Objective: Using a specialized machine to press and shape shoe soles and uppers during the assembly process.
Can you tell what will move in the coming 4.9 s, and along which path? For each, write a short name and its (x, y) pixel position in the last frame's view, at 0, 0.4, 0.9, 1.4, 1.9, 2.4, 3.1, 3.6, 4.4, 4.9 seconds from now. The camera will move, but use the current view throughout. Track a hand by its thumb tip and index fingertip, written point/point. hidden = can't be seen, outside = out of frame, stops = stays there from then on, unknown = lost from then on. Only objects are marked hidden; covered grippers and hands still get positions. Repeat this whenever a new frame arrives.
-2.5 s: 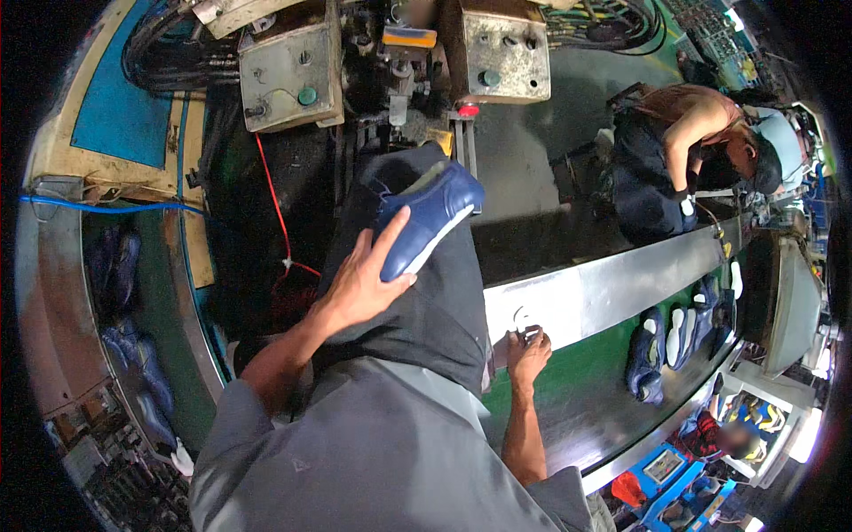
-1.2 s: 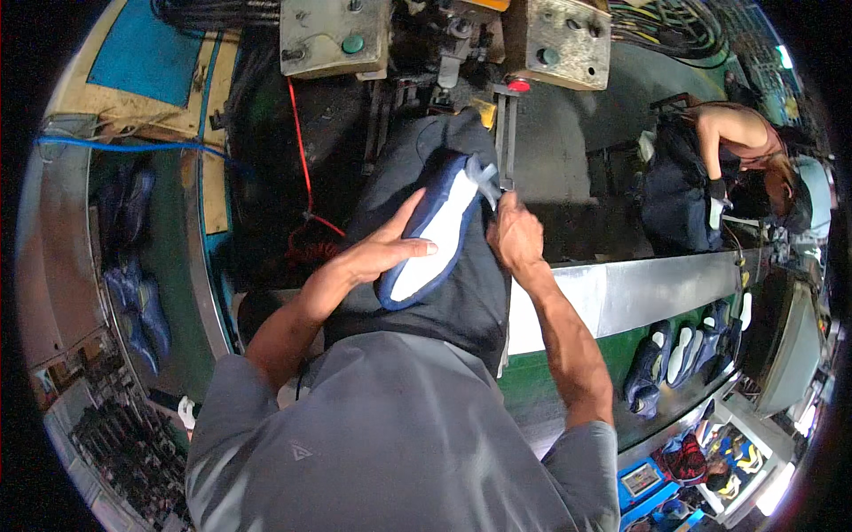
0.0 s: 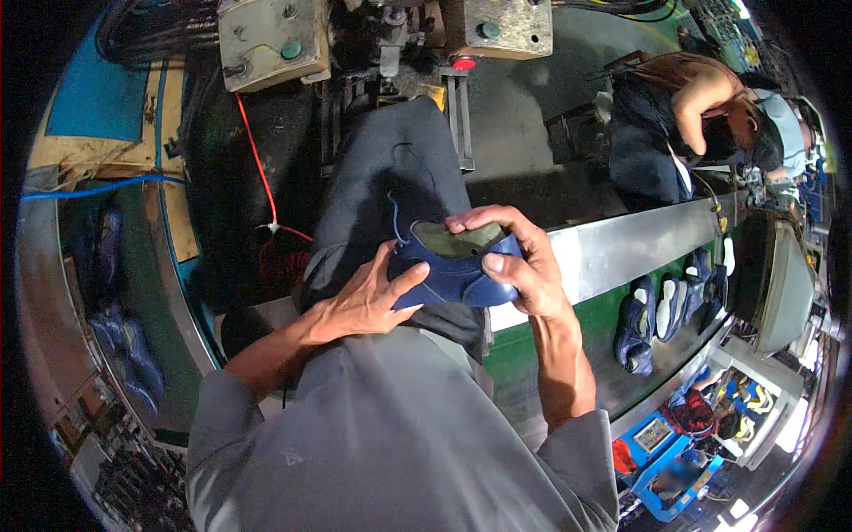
navy shoe with white insole: (453, 266) (415, 253) (222, 230) (165, 378) hidden hidden hidden hidden hidden hidden
navy shoe with white insole: (630, 332) (630, 332) (630, 332) (630, 332) (630, 332) (630, 332) (619, 342) (593, 329) (444, 235) (439, 239)
left hand: (415, 306)/(426, 264) (420, 267)/(382, 187) (244, 262)/(178, 220) (190, 353)/(183, 345) (270, 174)/(271, 161) (381, 144)/(388, 136) (380, 139)/(381, 136) (459, 165)/(469, 135) (416, 151)/(430, 133) (428, 150)/(438, 138)
right hand: (485, 264)/(466, 222) (481, 269)/(438, 191) (422, 209)/(418, 205) (431, 215)/(425, 212) (485, 224)/(476, 220) (568, 386)/(580, 387) (601, 328)/(614, 334) (592, 321)/(568, 303) (458, 175)/(461, 160) (441, 174)/(457, 150)

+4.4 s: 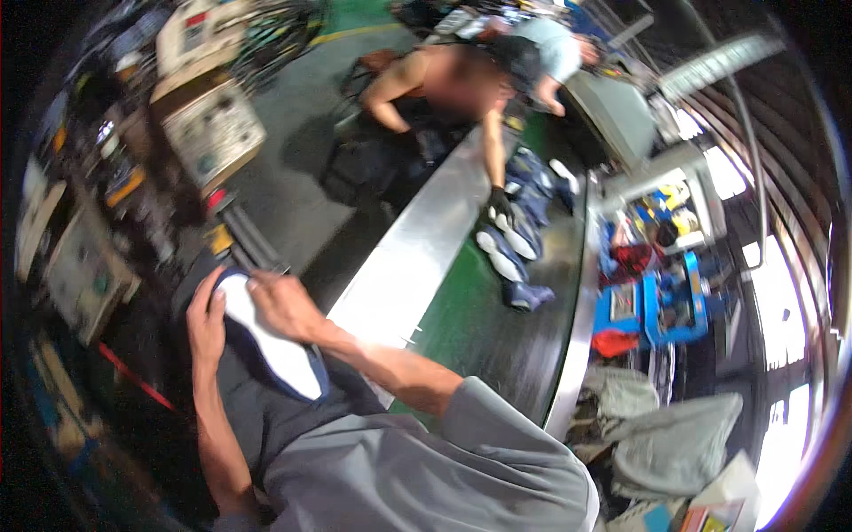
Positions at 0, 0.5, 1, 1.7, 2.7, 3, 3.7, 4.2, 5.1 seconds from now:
navy shoe with white insole: (273, 336) (281, 340) (265, 333) (257, 321) (129, 115) (127, 128) (143, 150) (143, 150) (129, 126)
left hand: (221, 290)/(224, 269) (231, 282)/(235, 267) (243, 289)/(243, 269) (242, 288)/(228, 281) (203, 282)/(193, 273) (195, 286)/(185, 276) (189, 294)/(179, 285) stops
right hand: (255, 286)/(255, 273) (249, 293)/(252, 265) (255, 294)/(255, 271) (301, 384)/(272, 331) (132, 169)/(124, 130) (127, 189)/(115, 149) (170, 221)/(167, 201) (167, 221)/(162, 209) (126, 192)/(108, 146)

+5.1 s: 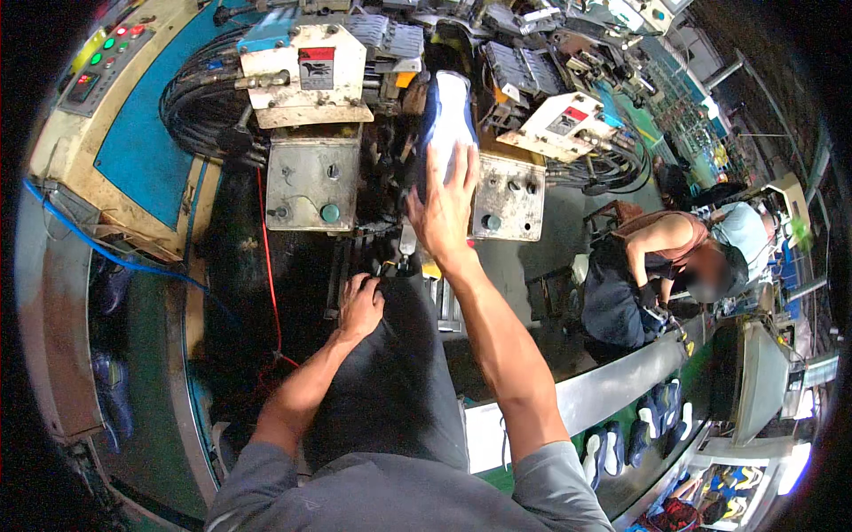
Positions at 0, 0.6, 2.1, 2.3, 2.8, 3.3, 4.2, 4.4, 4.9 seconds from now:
navy shoe with white insole: (450, 136) (448, 73) hidden hidden hidden hidden hidden hidden hidden
navy shoe with white insole: hidden hidden (589, 504) (596, 511) (568, 502) (571, 505) (435, 401) stops
left hand: (378, 295)/(376, 280) (380, 296)/(379, 279) (356, 275)/(359, 262) (354, 284)/(357, 276) (384, 277)/(382, 268) (475, 364)/(482, 357) (444, 342)/(445, 324) (449, 336)/(449, 327) (443, 341)/(448, 327)
right hand: (417, 192)/(434, 143) (418, 109)/(438, 69) (553, 505)/(557, 514) (579, 501)/(576, 512) (512, 511)/(525, 524) (554, 504)/(547, 501) (458, 359)/(471, 343) (463, 356)/(470, 343) (451, 359)/(466, 340)

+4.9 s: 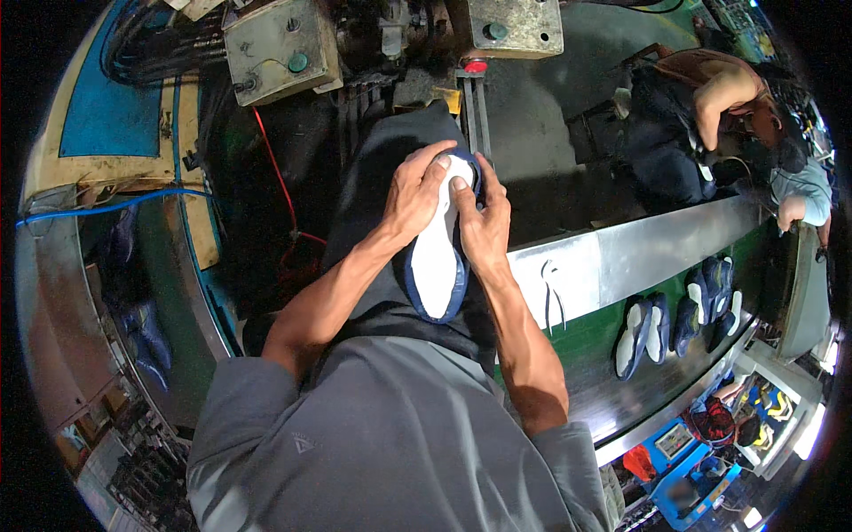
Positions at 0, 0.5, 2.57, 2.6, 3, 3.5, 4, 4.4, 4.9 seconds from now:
navy shoe with white insole: hidden hidden outside outside (283, 49) (356, 182) (357, 179) (362, 178) (348, 129)
navy shoe with white insole: (439, 237) (444, 239) (518, 100) (515, 81) outside outside outside outside outside
left hand: (442, 162)/(449, 146) (430, 174)/(445, 162) outside outside (235, 68)/(271, 39) (337, 185)/(338, 167) (344, 179)/(338, 160) (347, 182)/(337, 159) (335, 152)/(321, 116)
right hand: (457, 184)/(478, 161) (485, 187)/(473, 170) (514, 197)/(519, 141) (516, 178)/(520, 119) outside outside outside outside outside

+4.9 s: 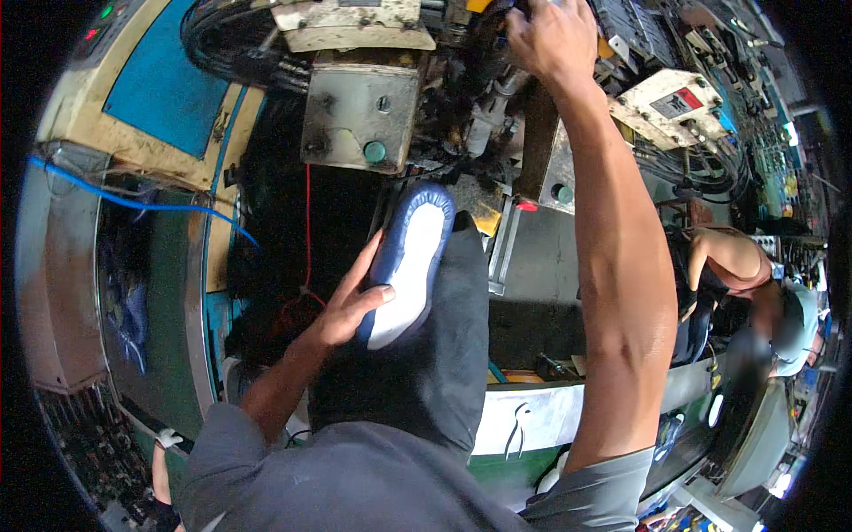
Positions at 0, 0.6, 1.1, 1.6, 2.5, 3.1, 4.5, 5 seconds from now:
navy shoe with white insole: (407, 267) (286, 308) hidden hidden hidden hidden hidden hidden
navy shoe with white insole: (535, 7) (528, 125) stops
navy shoe with white insole: hidden hidden hidden (553, 469) (529, 434) (448, 402) (426, 401) (448, 382)
left hand: (391, 292)/(385, 235) (283, 323)/(261, 291) (211, 295)/(206, 286) (458, 301)/(473, 296) (548, 410)/(572, 379) (472, 330)/(483, 318) (417, 440)/(451, 358) (451, 348)/(464, 291)
right hand: (521, 14)/outside (432, 309)/(432, 297) (444, 320)/(443, 308) (543, 474)/(564, 470) (521, 441)/(535, 433) (448, 367)/(506, 329) (424, 395)/(469, 396) (439, 400)/(494, 348)

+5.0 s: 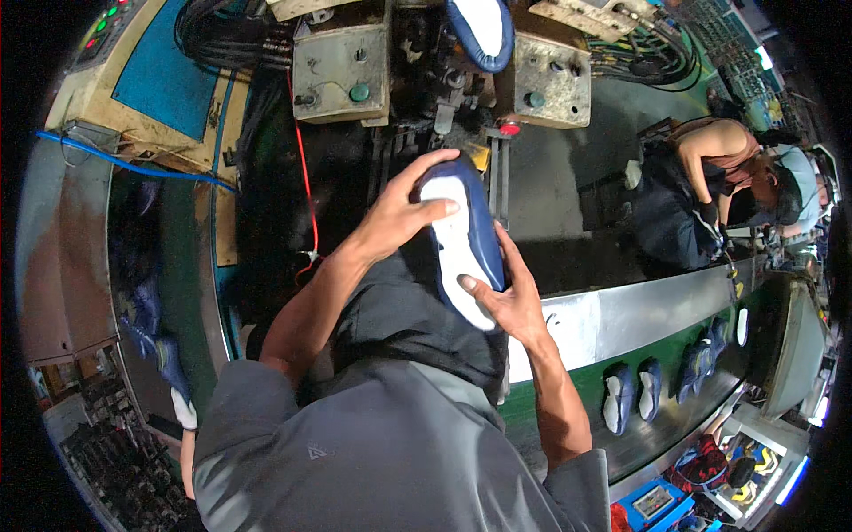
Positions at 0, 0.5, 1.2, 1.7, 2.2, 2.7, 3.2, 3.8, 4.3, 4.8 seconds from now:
navy shoe with white insole: (479, 29) (479, 29) (432, 39) (385, 191) (432, 191) (433, 158) (433, 191) (339, 232) hidden hidden
navy shoe with white insole: (462, 242) (475, 242) outside outside outside outside outside outside hidden hidden
left hand: (457, 208)/(457, 159) (455, 178)/(457, 169) (423, 33)/(427, 13) (349, 160)/(397, 169) (414, 167)/(416, 162) (429, 138)/(417, 122) (421, 181)/(414, 152) (319, 246)/(327, 225) (192, 319)/(180, 309) (499, 218)/(519, 208)
right hand: (461, 290)/(503, 224) (476, 309)/(466, 273) (496, 53)/(495, 8) (454, 48)/(450, 3) outside outside (421, 132)/(467, 115) (350, 234)/(362, 216) (463, 243)/(456, 236) (595, 396)/(610, 389)

